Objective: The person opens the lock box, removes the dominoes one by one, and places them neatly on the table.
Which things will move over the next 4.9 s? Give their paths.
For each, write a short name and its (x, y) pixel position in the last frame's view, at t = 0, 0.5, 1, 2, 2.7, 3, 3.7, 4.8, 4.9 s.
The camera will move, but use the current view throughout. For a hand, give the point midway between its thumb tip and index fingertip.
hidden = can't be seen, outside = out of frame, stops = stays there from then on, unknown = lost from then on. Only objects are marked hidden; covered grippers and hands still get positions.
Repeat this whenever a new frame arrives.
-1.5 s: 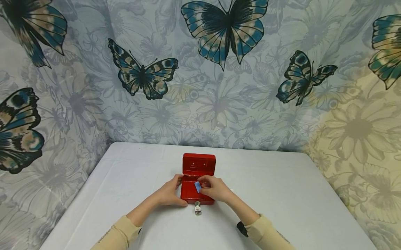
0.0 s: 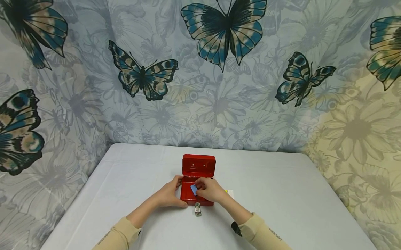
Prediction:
light blue domino: (194, 190) (193, 190) (190, 192) (188, 191) (188, 191) (189, 190) (194, 188) (214, 186) (217, 187)
right hand: (201, 190) (201, 190) (198, 192) (193, 193) (193, 193) (193, 193) (199, 190) (219, 187) (222, 188)

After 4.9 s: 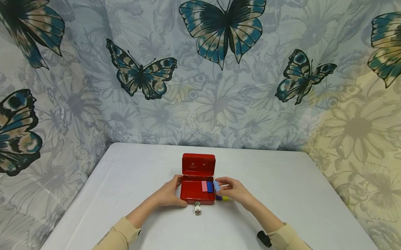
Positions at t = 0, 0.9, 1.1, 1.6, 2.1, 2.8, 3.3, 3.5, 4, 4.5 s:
light blue domino: (217, 186) (236, 190) (237, 191) (238, 193) stops
right hand: (221, 187) (241, 192) (243, 193) (243, 195) (243, 196) (243, 195) (243, 195) (244, 193) (245, 187) (239, 181)

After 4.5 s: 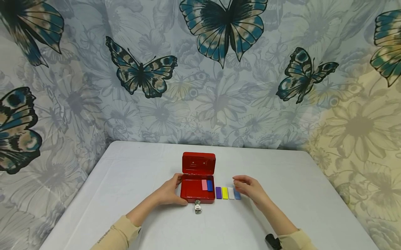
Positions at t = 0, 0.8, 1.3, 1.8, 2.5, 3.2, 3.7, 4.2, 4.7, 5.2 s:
right hand: (240, 180) (224, 177) (217, 177) (212, 181) (207, 184) (205, 186) (204, 189) (202, 191) (199, 192) (202, 187)

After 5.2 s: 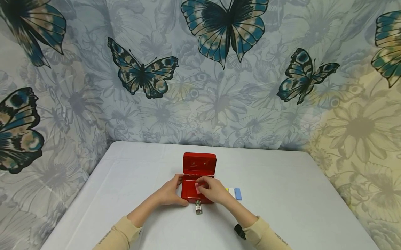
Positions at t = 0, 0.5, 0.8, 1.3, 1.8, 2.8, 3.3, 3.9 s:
pink domino: (197, 187) (198, 189) (197, 188) (195, 189) (192, 190) (188, 190) stops
right hand: (203, 187) (206, 186) (205, 187) (202, 189) (200, 190) (193, 192) stops

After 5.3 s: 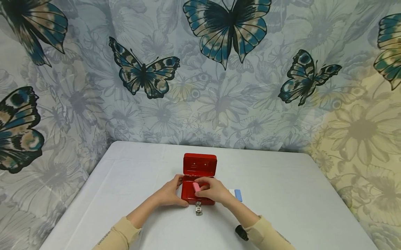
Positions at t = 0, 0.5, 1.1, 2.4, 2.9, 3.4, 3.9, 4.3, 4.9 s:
pink domino: (197, 187) (205, 187) (217, 189) (246, 193) stops
right hand: (201, 189) (208, 188) (221, 190) (250, 194) stops

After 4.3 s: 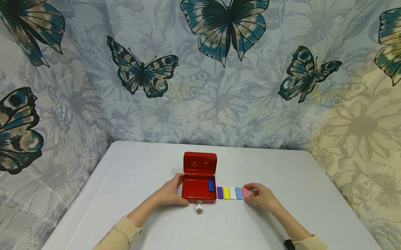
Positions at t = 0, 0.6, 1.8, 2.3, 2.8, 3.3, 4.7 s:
right hand: (251, 194) (251, 195) (252, 191) (249, 187) (242, 186) (232, 183) (210, 186)

